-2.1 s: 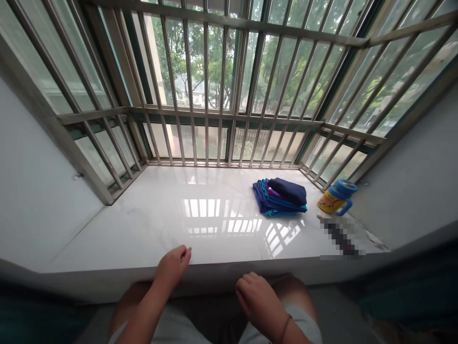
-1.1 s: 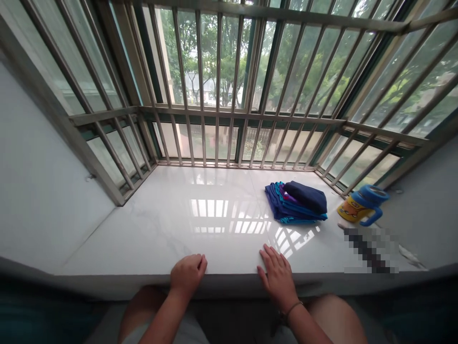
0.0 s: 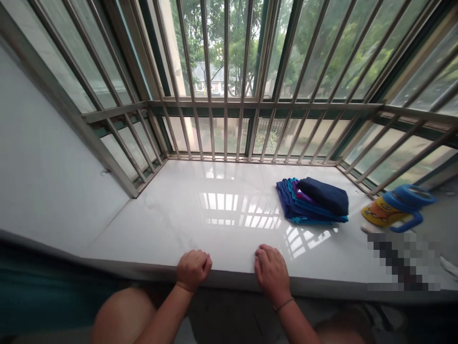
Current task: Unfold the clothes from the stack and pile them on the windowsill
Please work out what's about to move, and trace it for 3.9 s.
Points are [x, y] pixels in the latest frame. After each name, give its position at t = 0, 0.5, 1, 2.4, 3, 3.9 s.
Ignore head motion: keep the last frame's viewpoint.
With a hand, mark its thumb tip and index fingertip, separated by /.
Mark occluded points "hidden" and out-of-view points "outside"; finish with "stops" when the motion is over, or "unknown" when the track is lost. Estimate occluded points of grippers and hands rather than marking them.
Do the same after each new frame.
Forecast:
navy blue shirt: [323, 195] [323, 195] [322, 190] [238, 276] [229, 303] [242, 282]
left hand: [207, 254]/[204, 266] [208, 256]/[203, 267] [209, 255]/[204, 265] [215, 260]/[222, 272] [203, 274]/[215, 271] [203, 289]/[195, 281]
right hand: [259, 258]/[255, 255] [260, 257]/[257, 256] [318, 186]/[322, 195] [242, 301]/[239, 301] [294, 307]/[277, 339] [271, 273]/[266, 279]

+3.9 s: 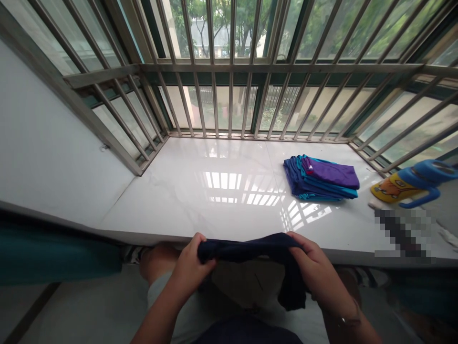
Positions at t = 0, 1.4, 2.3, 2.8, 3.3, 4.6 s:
navy blue shirt: [250, 250] [169, 186] stops
purple shirt: [332, 173] [332, 173] [337, 170] [332, 189] [314, 257] [166, 174]
turquoise shirt: [328, 185] [328, 185] [328, 185] [328, 185] [328, 185] [335, 175]
right hand: [283, 243]/[277, 248] [224, 228]/[221, 224] [311, 168]/[317, 172] unknown

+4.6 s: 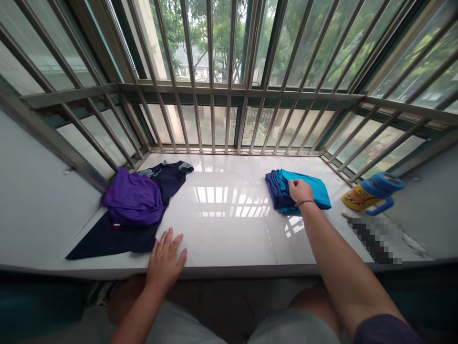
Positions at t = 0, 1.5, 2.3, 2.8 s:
turquoise shirt: [309, 188] [238, 328] [249, 297] hidden
left hand: [182, 249]/[182, 235] [177, 327]/outside [163, 270]/[175, 260] unknown
right hand: [290, 178]/[289, 185] outside [306, 300]/[300, 307] [270, 233]/[272, 239]

